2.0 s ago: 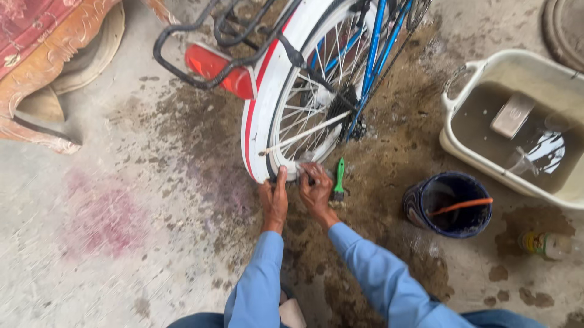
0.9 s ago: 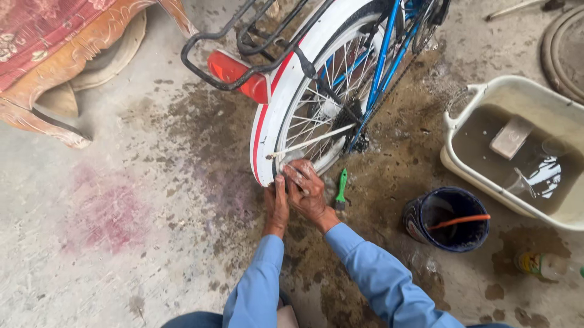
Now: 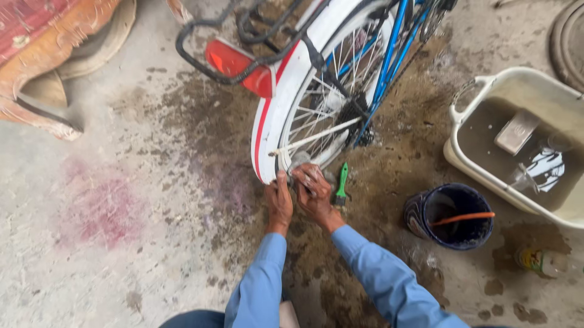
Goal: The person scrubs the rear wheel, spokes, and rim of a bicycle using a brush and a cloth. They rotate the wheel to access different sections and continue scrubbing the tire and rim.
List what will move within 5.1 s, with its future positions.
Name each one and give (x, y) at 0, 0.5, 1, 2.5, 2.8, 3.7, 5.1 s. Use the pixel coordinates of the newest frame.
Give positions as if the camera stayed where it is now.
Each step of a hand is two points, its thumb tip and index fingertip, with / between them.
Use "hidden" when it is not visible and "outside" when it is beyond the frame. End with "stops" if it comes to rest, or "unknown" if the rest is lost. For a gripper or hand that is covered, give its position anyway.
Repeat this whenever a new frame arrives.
grey cloth: (301, 164) (321, 174) (324, 172) (310, 179) (307, 175) (311, 171) (303, 173)
left hand: (283, 173)/(286, 194) (286, 167)/(283, 187) (307, 189)/(299, 207) (302, 98)/(260, 73) (305, 96)/(262, 71) (308, 96)/(271, 72) (307, 101)/(274, 80)
right hand: (296, 176)/(291, 168) (317, 168)/(314, 167) (326, 161)/(328, 156) (301, 173)/(297, 178) (300, 171)/(297, 164) (307, 166)/(308, 162) (299, 170)/(299, 165)

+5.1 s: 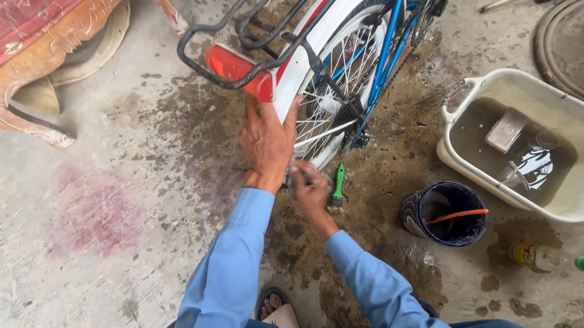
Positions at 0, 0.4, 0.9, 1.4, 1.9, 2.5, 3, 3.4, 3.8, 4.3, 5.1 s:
grey cloth: (299, 171) (330, 175) (353, 169) (363, 176) (349, 163) (347, 171) (333, 179) (343, 165) (313, 171) (306, 171) (300, 172)
left hand: (301, 100)/(267, 79) (312, 143)/(307, 128) (315, 179)/(311, 181) (345, 171)/(340, 165) (333, 162)/(333, 169) (334, 157)/(329, 170) (334, 159)/(339, 166) (333, 161)/(327, 162) (319, 140)/(299, 135) (301, 107)/(270, 104) (305, 109)/(272, 110)
right hand: (295, 169)/(294, 164) (336, 171)/(320, 159) (357, 157)/(363, 155) (363, 153)/(365, 158) (358, 160)/(362, 151) (366, 147)/(375, 148) (338, 189)/(331, 162) (345, 159)/(341, 154) (307, 170)/(313, 168) (306, 175)/(305, 163) (297, 178)/(297, 167)

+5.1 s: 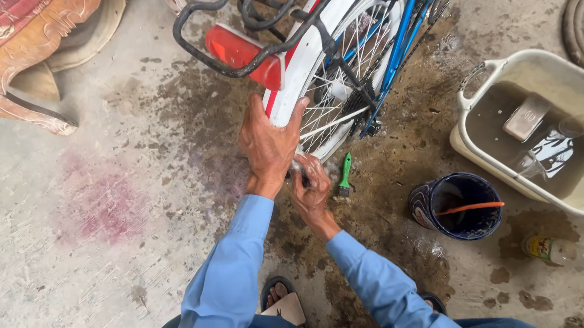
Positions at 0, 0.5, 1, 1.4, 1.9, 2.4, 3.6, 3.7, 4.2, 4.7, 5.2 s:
grey cloth: (301, 169) (311, 169) (316, 166) (301, 162) (305, 171) (313, 168) (329, 135) (326, 140) (321, 145) (321, 127) (309, 151)
right hand: (299, 175)/(298, 163) (306, 170)/(305, 165) (317, 154)/(323, 152) (300, 161)/(300, 157) (299, 166)/(298, 159) (306, 164)/(304, 157) (330, 137)/(331, 129) (325, 136)/(326, 133) (320, 141)/(316, 135) (321, 132)/(316, 126) (311, 145)/(306, 143)

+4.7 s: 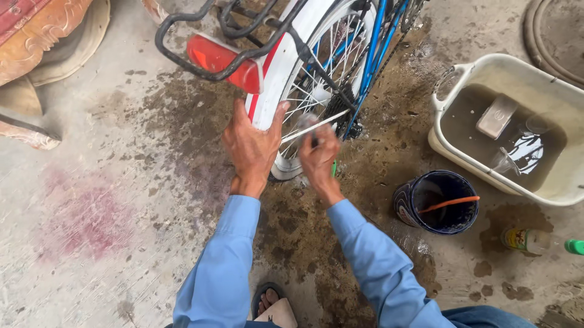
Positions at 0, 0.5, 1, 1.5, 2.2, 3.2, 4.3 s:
grey cloth: (308, 128) (298, 152) (298, 162) (310, 163) (290, 166) (300, 168) (311, 160)
left hand: (285, 105)/(255, 106) (284, 107)/(256, 107) (286, 106)/(255, 104) (289, 108)/(258, 105) (288, 107)/(259, 105) (283, 107)/(258, 103) (294, 64)/(262, 52)
right hand: (308, 132)/(304, 127) (299, 146)/(294, 144) (298, 159)/(297, 154) (306, 156)/(312, 158) (293, 170)/(290, 160) (297, 160)/(295, 158) (310, 154)/(315, 159)

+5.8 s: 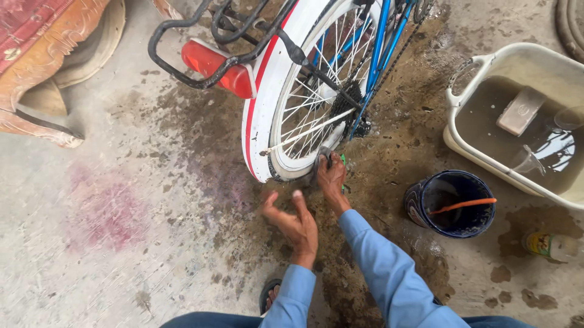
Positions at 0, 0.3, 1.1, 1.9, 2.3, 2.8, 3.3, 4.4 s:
grey cloth: (324, 158) (304, 164) (300, 168) (301, 169) (330, 143) (328, 144) (319, 153) (308, 173)
left hand: (297, 187)/(271, 186) (291, 170)/(277, 169) (289, 172)/(283, 162) (288, 173)/(289, 166) (297, 180)/(292, 188) (314, 97)/(291, 79) (301, 47)/(306, 60) (306, 56)/(308, 63)
right hand: (321, 155)/(326, 152) (305, 166)/(305, 161) (299, 171)/(299, 162) (302, 167)/(298, 159) (330, 145)/(338, 137) (326, 147)/(329, 136) (315, 150)/(317, 147) (293, 176)/(291, 169)

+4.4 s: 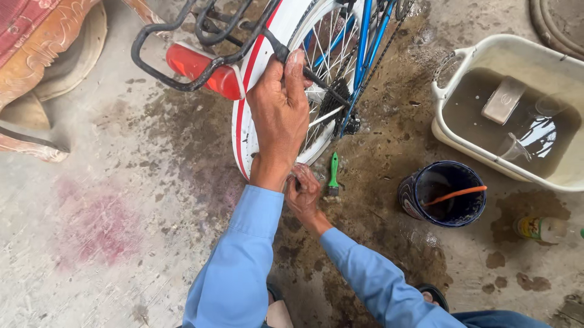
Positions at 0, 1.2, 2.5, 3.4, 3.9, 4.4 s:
grey cloth: (310, 175) (318, 158) (316, 165) (314, 166) (324, 151) (308, 163)
right hand: (296, 179)/(293, 172) (315, 156)/(317, 153) (316, 165)/(318, 163) (316, 166)/(317, 160) (318, 154)/(323, 147) (304, 161)/(310, 165)

